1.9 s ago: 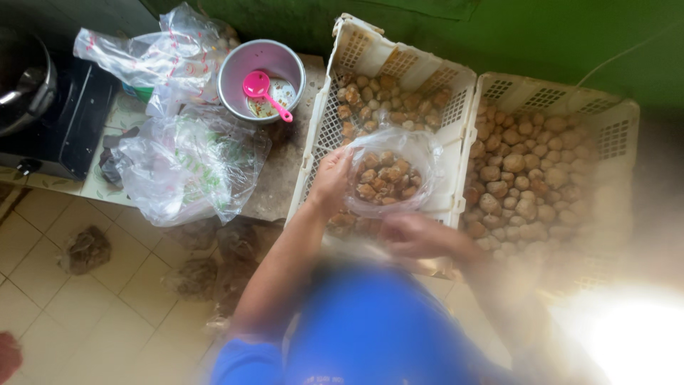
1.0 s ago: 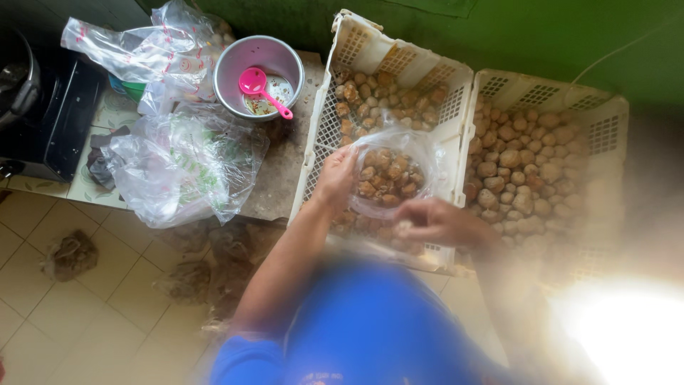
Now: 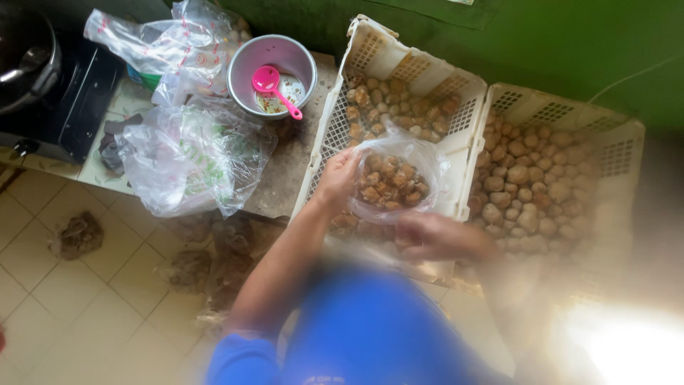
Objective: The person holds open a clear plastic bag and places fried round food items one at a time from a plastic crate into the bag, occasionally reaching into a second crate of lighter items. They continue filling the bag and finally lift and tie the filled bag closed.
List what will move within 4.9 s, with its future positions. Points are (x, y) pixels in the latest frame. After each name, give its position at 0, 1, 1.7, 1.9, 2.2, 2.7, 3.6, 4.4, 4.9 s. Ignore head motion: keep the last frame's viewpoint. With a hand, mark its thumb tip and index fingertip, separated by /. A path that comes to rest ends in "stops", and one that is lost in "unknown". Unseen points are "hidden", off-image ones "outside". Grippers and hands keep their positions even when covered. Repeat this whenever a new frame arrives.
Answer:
left hand: (359, 151)/(371, 152) (364, 147)/(377, 148) (365, 145)/(376, 144) (367, 161)/(366, 146) (364, 174)/(368, 167) (352, 159)/(360, 152) (355, 156)/(363, 150) (353, 155)/(362, 148) (357, 163)/(364, 156)
right hand: (398, 251)/(381, 224) (364, 223)/(358, 216) (344, 227)/(336, 218) (341, 229)/(337, 219) (385, 233)/(377, 230) (333, 221)/(335, 220) (329, 220)/(327, 215) (351, 229)/(353, 229) (372, 238)/(357, 231)

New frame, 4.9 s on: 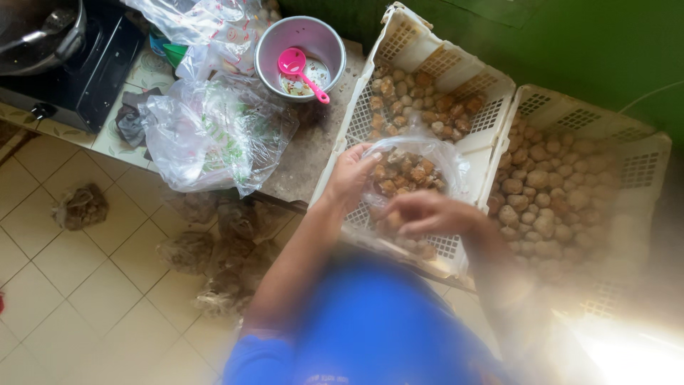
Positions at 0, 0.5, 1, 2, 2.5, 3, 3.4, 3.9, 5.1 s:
right hand: (390, 230)/(375, 221) (372, 221)/(372, 220) (403, 217)/(397, 215) (384, 220)/(381, 224) (431, 205)/(429, 210) (410, 210)/(412, 214) (420, 199)/(417, 190) (409, 244)/(408, 243) (418, 204)/(418, 205)

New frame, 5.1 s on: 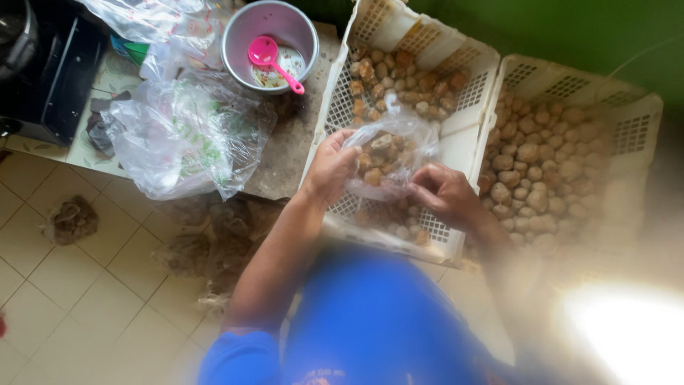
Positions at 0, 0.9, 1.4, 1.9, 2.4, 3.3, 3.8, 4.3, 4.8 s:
clear plastic bag of fried food: (390, 156) (386, 154) (391, 156) (383, 161) (389, 156) (390, 157) (391, 156) (391, 150) (366, 135)
left hand: (360, 149)/(366, 133) (356, 145)/(364, 136) (359, 155)/(362, 130) (355, 164)/(359, 153) (349, 145)/(357, 145) (350, 143)/(365, 135) (350, 144)/(362, 136) (350, 126)/(367, 123) (322, 128)/(336, 116)
right hand: (406, 189)/(407, 189) (381, 172)/(380, 153) (405, 237)/(418, 240) (387, 182)/(387, 175) (362, 221)/(361, 218) (396, 208)/(389, 208) (379, 226)/(373, 215) (399, 154)/(391, 117) (397, 185)/(398, 188)

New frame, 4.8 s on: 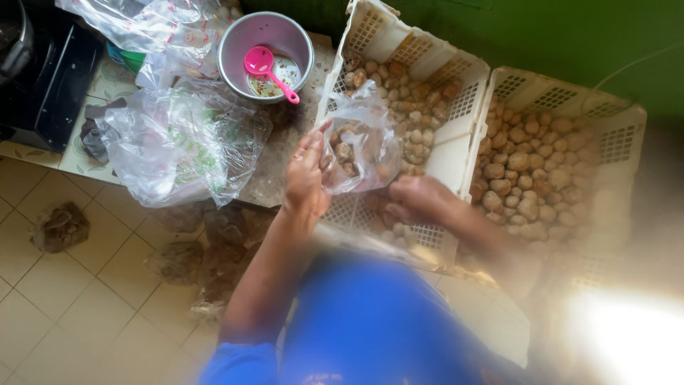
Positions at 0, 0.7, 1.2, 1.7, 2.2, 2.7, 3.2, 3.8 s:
clear plastic bag of fried food: (360, 143) (358, 158) (360, 159) (362, 157) (352, 159) (359, 157) stops
left hand: (317, 136)/(331, 125) (322, 169)/(337, 151) (327, 172)/(341, 155) (324, 173)/(337, 157) (311, 169)/(326, 151) (308, 177)/(321, 159) (312, 171)/(326, 154) (311, 176)/(324, 160)
right hand: (392, 192)/(392, 196) (388, 197)/(386, 192) (416, 170)/(415, 176) (397, 180)/(398, 183) (368, 162)/(370, 160) (385, 238)/(405, 229) (357, 165)/(351, 161) (384, 211)/(385, 210)

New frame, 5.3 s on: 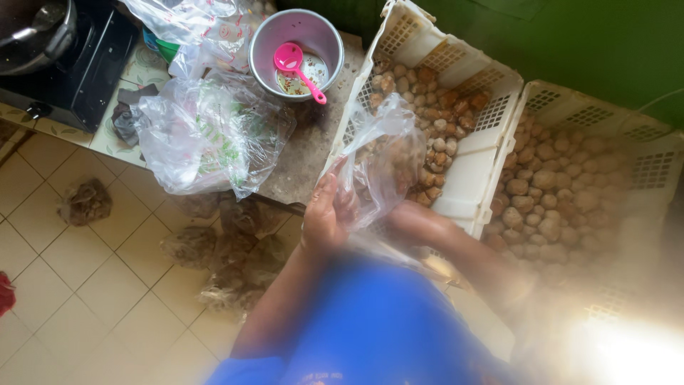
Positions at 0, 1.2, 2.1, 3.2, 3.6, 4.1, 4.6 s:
left hand: (331, 175)/(345, 158) (334, 177)/(347, 160) (334, 170)/(351, 154) (347, 178)/(362, 162) (331, 179)/(346, 161) (332, 178)/(348, 161) (337, 179)/(354, 160)
right hand: (381, 224)/(378, 220) (398, 207)/(399, 211) (407, 137)/(409, 120) (401, 168)/(394, 167) (410, 190)/(408, 185) (411, 220)/(411, 213) (411, 178)/(411, 183)

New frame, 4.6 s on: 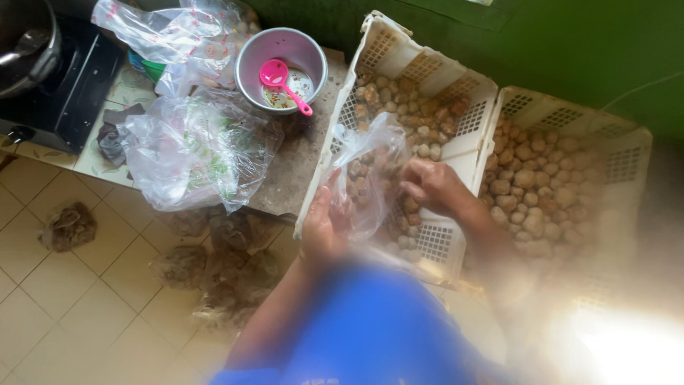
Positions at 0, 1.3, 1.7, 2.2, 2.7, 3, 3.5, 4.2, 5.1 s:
left hand: (325, 188)/(341, 169) (325, 191)/(340, 174) (321, 191)/(336, 172) (328, 189)/(344, 171) (328, 191)/(344, 172) (327, 187)/(345, 168) (323, 187)/(341, 167) (319, 190)/(336, 171) (336, 204)/(336, 192)
right hand: (397, 184)/(397, 189) (427, 191)/(428, 195) (410, 201)/(407, 188) (392, 191)/(389, 187) (397, 234)/(403, 234) (403, 235)/(402, 232) (397, 185)/(396, 186) (403, 215)/(408, 220) (407, 188)/(408, 191)

